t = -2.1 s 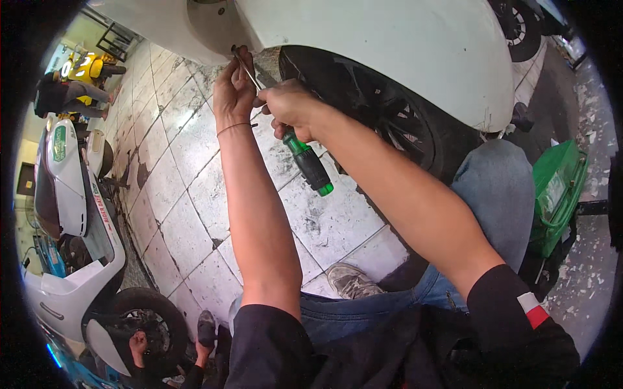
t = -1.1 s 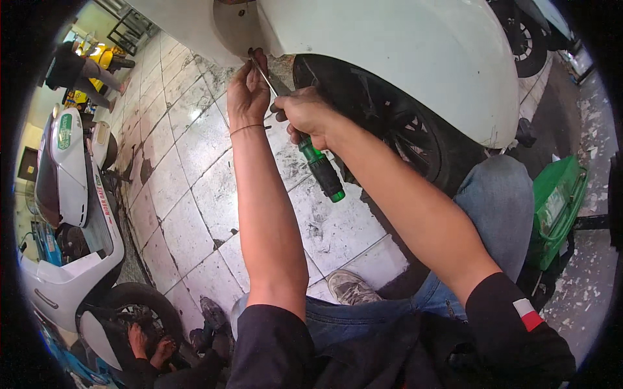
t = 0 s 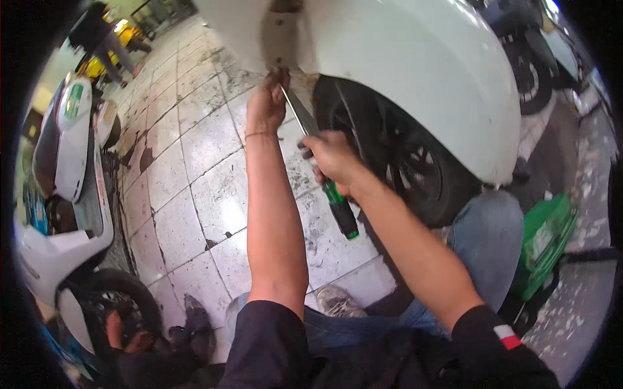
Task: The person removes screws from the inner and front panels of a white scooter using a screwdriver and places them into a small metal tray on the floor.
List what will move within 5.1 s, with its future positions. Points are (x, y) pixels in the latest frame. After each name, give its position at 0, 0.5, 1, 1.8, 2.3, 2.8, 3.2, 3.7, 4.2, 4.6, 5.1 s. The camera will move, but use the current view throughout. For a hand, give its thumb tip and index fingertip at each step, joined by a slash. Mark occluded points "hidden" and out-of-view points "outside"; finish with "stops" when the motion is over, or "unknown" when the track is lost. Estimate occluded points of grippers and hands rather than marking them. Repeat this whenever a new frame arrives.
green and black screwdriver: (326, 181) (344, 236) (425, 190) (502, 137) (513, 132) stops
small dark screw fastener: (276, 72) (248, 80) (225, 88) hidden hidden hidden hidden outside hidden hidden hidden
left hand: (271, 76)/(274, 71) (245, 57)/(242, 62) (223, 80)/(228, 75) unknown
right hand: (302, 142)/(301, 152) (324, 219)/(325, 225) (499, 213)/(475, 210) (483, 157)/(487, 152) (550, 264)/(546, 272) unknown

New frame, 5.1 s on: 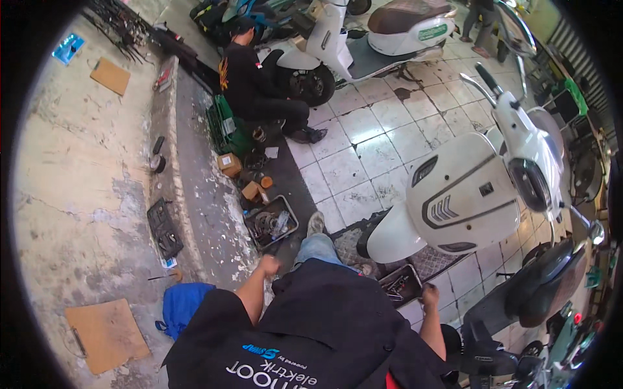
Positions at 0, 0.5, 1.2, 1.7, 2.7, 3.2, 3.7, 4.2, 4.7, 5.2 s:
small dark screw fastener: hidden hidden hidden (266, 204) (228, 148) hidden hidden hidden hidden (248, 155)
left hand: (272, 274)/(271, 274) (286, 223)/(280, 224) (269, 246)/(265, 248) (267, 205)/(267, 209) (231, 146)/(233, 149) (245, 173)/(245, 175) (242, 123)/(244, 127) (263, 150)/(262, 153) (267, 144)/(266, 148) (267, 146)/(268, 150)
right hand: (417, 284)/(417, 285) (393, 295)/(395, 297) (383, 250)/(385, 253) (374, 197)/(378, 200) (334, 128)/(339, 131) (291, 98)/(295, 99) (260, 64)/(262, 68) (278, 70)/(279, 70) stops

